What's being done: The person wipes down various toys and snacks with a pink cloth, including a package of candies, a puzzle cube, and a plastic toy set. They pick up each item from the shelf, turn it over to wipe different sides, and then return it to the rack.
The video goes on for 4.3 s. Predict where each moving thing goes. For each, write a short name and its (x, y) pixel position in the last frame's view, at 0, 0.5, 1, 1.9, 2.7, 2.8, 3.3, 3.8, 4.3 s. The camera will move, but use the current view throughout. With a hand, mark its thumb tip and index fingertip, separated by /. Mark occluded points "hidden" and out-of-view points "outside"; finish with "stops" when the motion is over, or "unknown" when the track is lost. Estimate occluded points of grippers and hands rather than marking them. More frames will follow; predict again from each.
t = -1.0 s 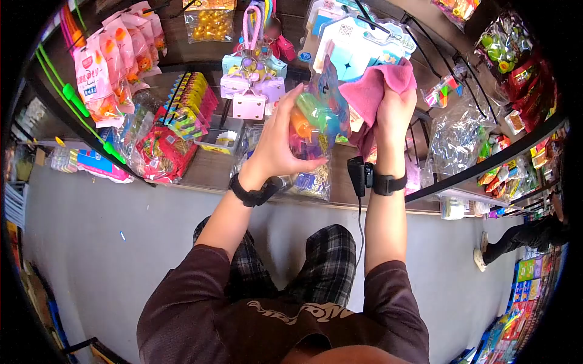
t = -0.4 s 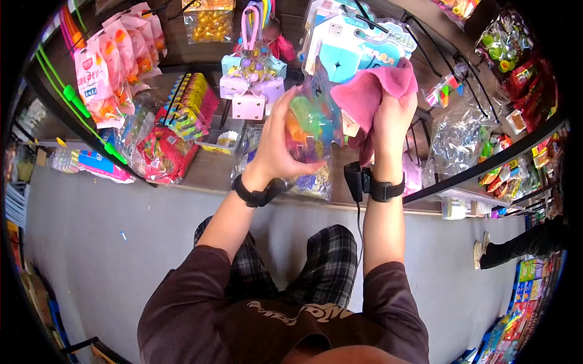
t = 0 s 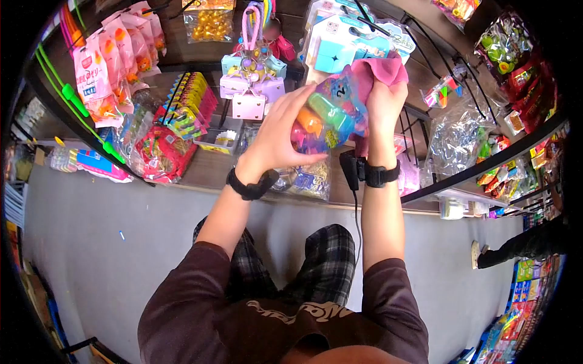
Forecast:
pink cloth: (375, 80) (405, 124) (381, 145) (375, 161) (435, 92) (432, 46) outside hidden hidden
purple cartoon package of colorful tubes: (328, 116) (342, 83) (352, 106) (334, 127) (378, 43) (381, 15) outside hidden outside
left hand: (321, 152)/(313, 82) (334, 111)/(330, 60) (349, 134)/(337, 81) (341, 106)/(335, 86) (348, 47)/(342, 8) (356, 21)/outside outside unknown
right hand: (379, 65)/(386, 51) (428, 112)/(425, 98) (382, 133)/(386, 114) (373, 149)/(378, 123) (426, 64)/(445, 41) (419, 19)/(448, 11) unknown

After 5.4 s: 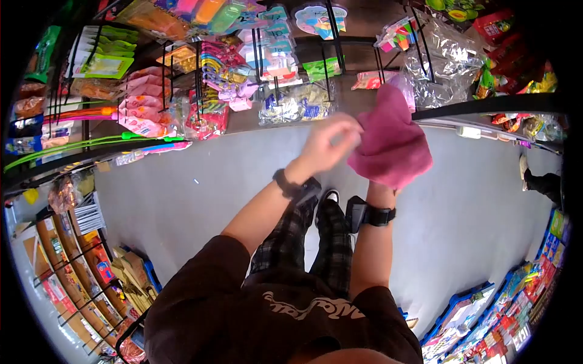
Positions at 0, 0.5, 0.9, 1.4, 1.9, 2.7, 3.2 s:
pink cloth: (392, 141) (394, 125) (394, 124) (386, 110) (357, 120) (334, 109) (337, 99)
puzzle cube in cloud-shaped blister pack: (322, 20) (330, 22) (337, 39) (343, 82) (337, 101) (324, 96) (322, 99)
left hand: (356, 133)/(357, 126) (320, 29)/(305, 20) (336, 43)/(327, 26) (339, 86)/(322, 64) (320, 104)/(323, 91) (309, 114)/(315, 95) (315, 115)/(322, 96)
right hand: (370, 134)/(390, 128) (384, 116)/(401, 108) (389, 115)/(402, 109) (370, 109)/(377, 100) (363, 103)/(360, 99) (326, 106)/(328, 99) (330, 102)/(328, 94)

